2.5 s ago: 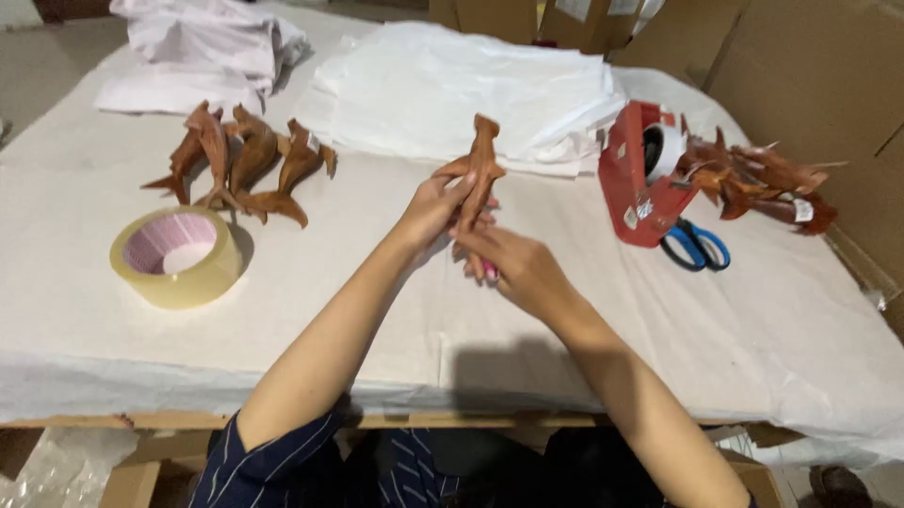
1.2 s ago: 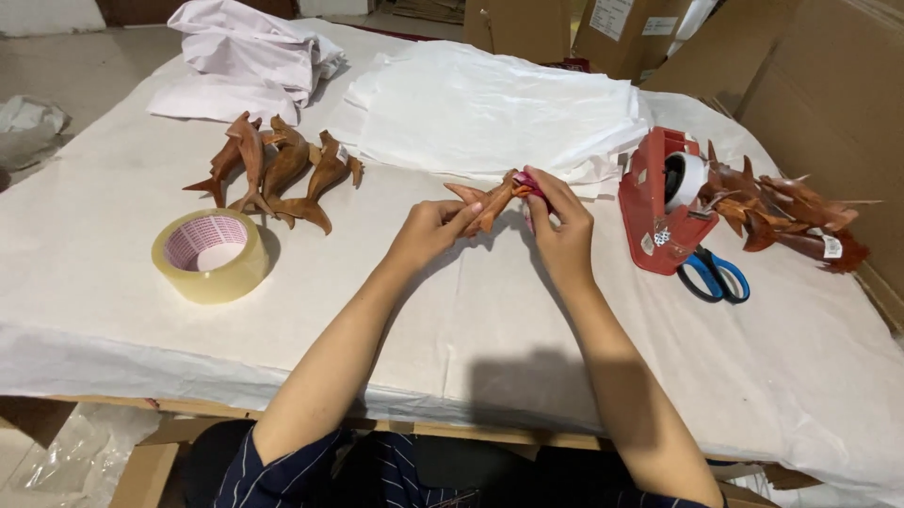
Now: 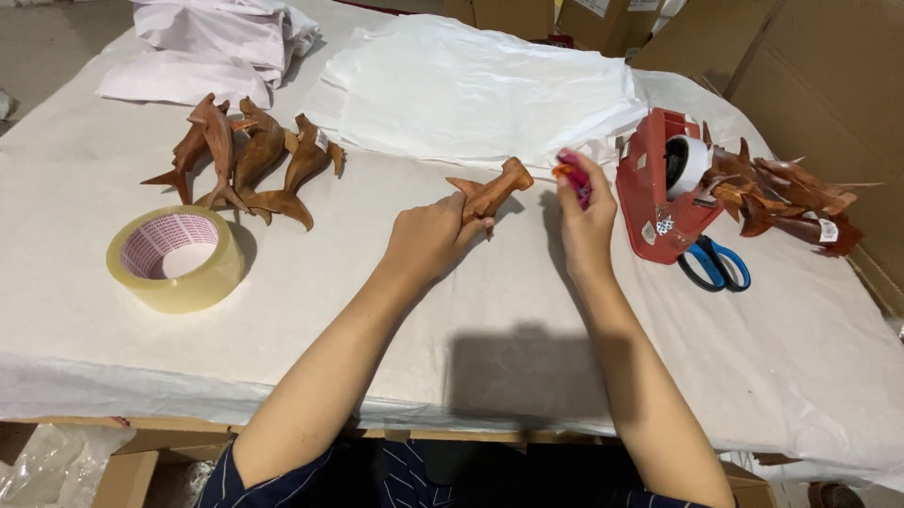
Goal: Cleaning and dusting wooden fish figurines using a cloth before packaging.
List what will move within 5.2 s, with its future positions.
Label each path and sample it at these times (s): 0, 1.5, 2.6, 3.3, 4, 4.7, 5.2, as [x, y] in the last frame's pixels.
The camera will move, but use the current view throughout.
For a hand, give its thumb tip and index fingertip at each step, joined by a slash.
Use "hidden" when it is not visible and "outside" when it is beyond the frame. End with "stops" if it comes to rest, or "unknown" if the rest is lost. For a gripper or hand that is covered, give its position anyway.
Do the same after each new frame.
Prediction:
pink and orange cloth: [573, 176] [530, 200] [537, 204] [547, 193] [539, 210] [539, 216] [550, 210]
left hand: [487, 227]/[464, 215] [488, 236]/[473, 204] [464, 191]/[476, 158] [478, 210]/[472, 178] [471, 204]/[467, 172] [473, 212]/[474, 179] [480, 211]/[485, 181]
right hand: [560, 178]/[567, 148] [522, 195]/[529, 183] [530, 190]/[523, 190] [543, 190]/[536, 174] [530, 193]/[517, 186] [529, 190]/[521, 209] [559, 183]/[540, 193]

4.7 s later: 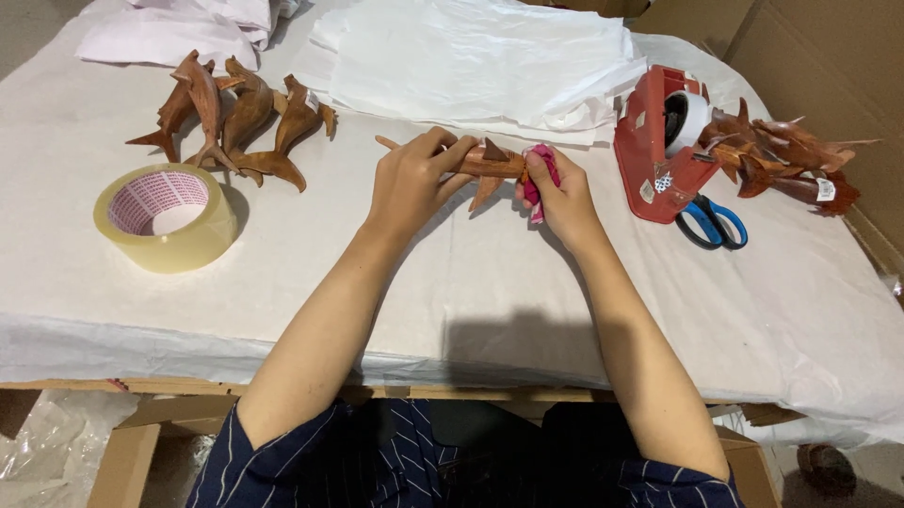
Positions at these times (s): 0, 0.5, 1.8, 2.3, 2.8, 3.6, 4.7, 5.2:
wooden hammerhead shark figurine: [473, 161] [485, 162] [487, 149] [470, 140] [485, 155] [484, 172] [456, 112] [499, 129]
pink and orange cloth: [538, 176] [549, 171] [579, 151] [584, 153] [562, 161] [556, 182] [515, 184] [538, 139]
left hand: [470, 175]/[471, 139] [478, 173]/[483, 141] [483, 159]/[478, 122] [472, 154]/[457, 120] [483, 168]/[480, 133] [478, 181]/[484, 150] [472, 126]/[461, 102] [509, 166]/[489, 126]
right hand: [527, 149]/[519, 170] [558, 142]/[538, 154] [577, 126]/[574, 120] [603, 129]/[591, 129] [544, 148]/[578, 114] [534, 176]/[539, 172] [503, 171]/[497, 153] [536, 155]/[545, 118]

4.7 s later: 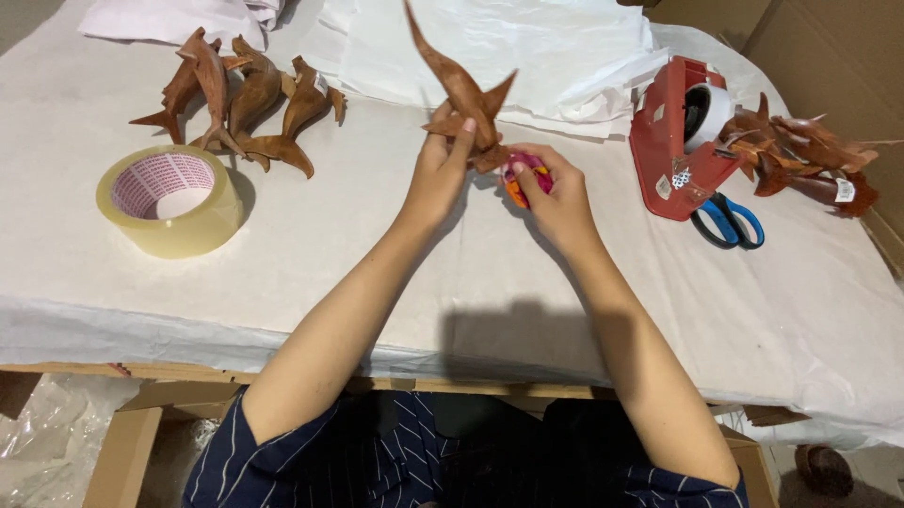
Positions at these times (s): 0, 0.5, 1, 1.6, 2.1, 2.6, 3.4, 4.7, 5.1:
wooden hammerhead shark figurine: [468, 102] [512, 120] [519, 154] [508, 139] [500, 141] [513, 142] [530, 164] [535, 147] [519, 138]
pink and orange cloth: [525, 178] [553, 132] [543, 138] [491, 163] [487, 170] [512, 148] [560, 127] [566, 133] [549, 161]
left hand: [484, 117]/[473, 91] [521, 159]/[501, 117] [497, 130]/[520, 146] [475, 126]/[505, 153] [472, 132]/[492, 152] [493, 144]/[509, 149] [513, 160]/[522, 160] [519, 160]/[529, 144] [508, 148]/[506, 117]
right hand: [514, 164]/[508, 145] [549, 149]/[561, 111] [534, 152]/[531, 127] [490, 181]/[478, 171] [480, 189]/[473, 184] [513, 159]/[509, 156] [550, 144]/[551, 130] [572, 147]/[560, 122] [557, 154]/[549, 136]

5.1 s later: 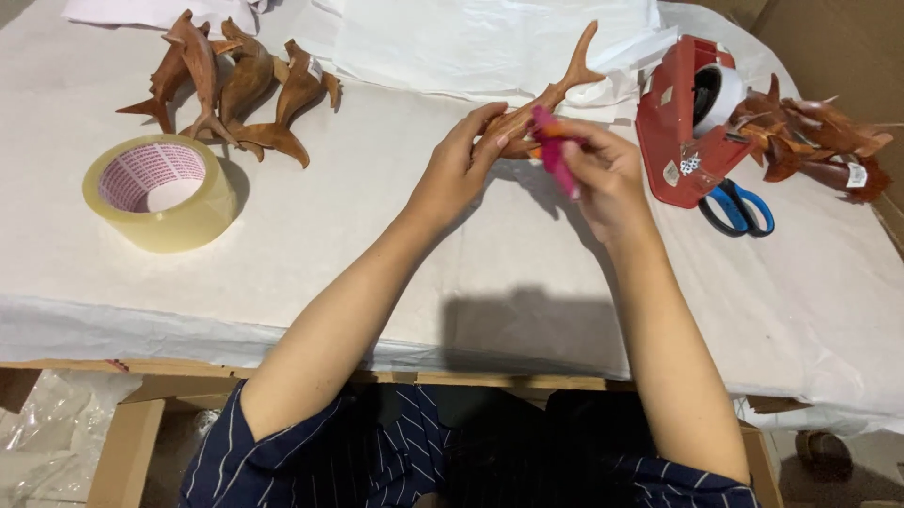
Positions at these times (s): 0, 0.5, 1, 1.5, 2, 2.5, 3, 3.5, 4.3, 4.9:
wooden hammerhead shark figurine: [521, 123] [518, 120] [545, 141] [539, 123] [539, 98] [542, 97] [522, 85] [532, 120] [529, 128] [528, 127]
pink and orange cloth: [552, 147] [524, 135] [518, 158] [561, 145] [514, 134] [532, 107] [519, 111] [545, 113] [530, 136] [607, 105]
left hand: [509, 134]/[507, 101] [502, 144]/[489, 108] [495, 136]/[511, 134] [510, 154]/[515, 121] [504, 165]/[513, 96] [505, 157]/[520, 92] [492, 151]/[500, 85] [515, 143]/[509, 106] [511, 145]/[512, 123] [504, 142]/[512, 118]
right hand: [561, 139]/[552, 120] [510, 172]/[510, 130] [517, 160]/[513, 166] [543, 141]/[553, 138] [544, 158]/[515, 116] [549, 134]/[522, 105] [550, 151]/[509, 103] [544, 142]/[534, 99] [532, 151]/[528, 125] [612, 110]/[620, 82]

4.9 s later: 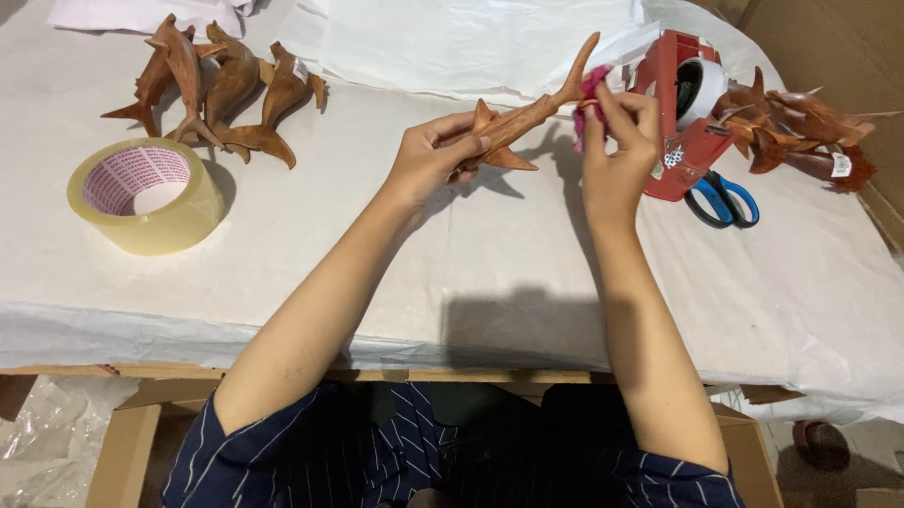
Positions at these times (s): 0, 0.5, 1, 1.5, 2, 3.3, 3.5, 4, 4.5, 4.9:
wooden hammerhead shark figurine: [511, 126] [511, 139] [524, 152] [498, 149] [489, 144] [502, 139] [502, 135] [506, 144] [488, 143] [503, 132]
pink and orange cloth: [589, 102] [521, 131] [659, 99] [534, 122] [516, 134] [644, 85] [569, 106] [584, 108] [508, 152] [537, 142]
left hand: [488, 140]/[496, 117] [504, 145]/[505, 119] [508, 159]/[521, 137] [499, 171]/[508, 133] [493, 166]/[489, 95] [493, 163]/[492, 127] [495, 158]/[491, 123] [500, 172]/[500, 116] [492, 164]/[494, 100] [492, 146]/[488, 98]
right hand: [595, 106]/[601, 79] [528, 139]/[515, 121] [665, 101]/[673, 81] [539, 137]/[531, 120] [519, 144]/[517, 116] [654, 104]/[659, 67] [575, 128]/[564, 90] [599, 121]/[585, 105] [502, 169]/[494, 123] [520, 139]/[535, 128]

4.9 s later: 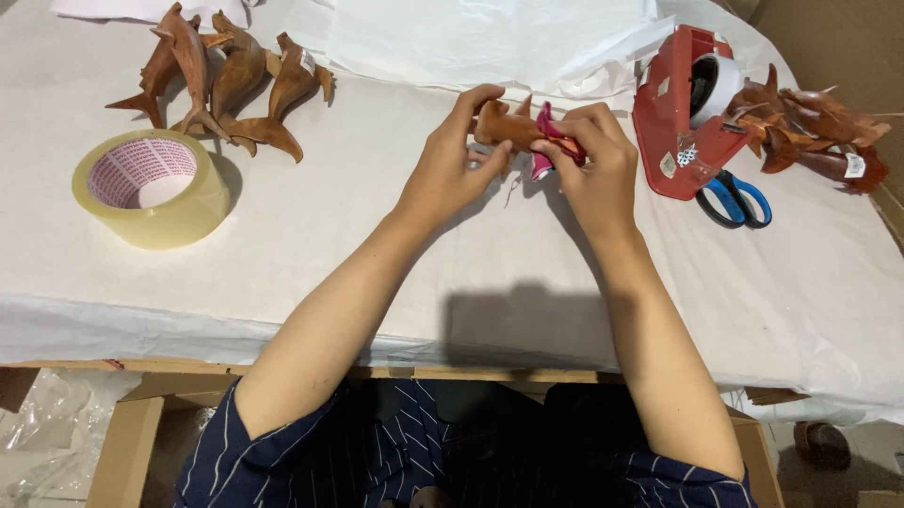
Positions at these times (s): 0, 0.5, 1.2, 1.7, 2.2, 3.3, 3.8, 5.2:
wooden hammerhead shark figurine: [518, 130] [511, 128] [517, 126] [523, 126] [522, 127] [528, 111] [516, 97] [515, 130]
pink and orange cloth: [552, 141] [555, 125] [550, 140] [531, 125] [526, 130] [574, 110] [575, 97] [637, 101]
left hand: [507, 145]/[504, 95] [495, 135]/[494, 104] [499, 138]/[501, 108] [506, 143]/[510, 120] [513, 143]/[516, 126] [501, 126]/[501, 104] [489, 107]/[484, 81] [511, 152]/[513, 106]
right hand: [535, 138]/[550, 127] [569, 124]/[565, 97] [558, 133]/[553, 132] [543, 138]/[529, 123] [520, 149]/[518, 139] [569, 135]/[565, 96] [594, 116]/[585, 97] [637, 101]/[631, 108]

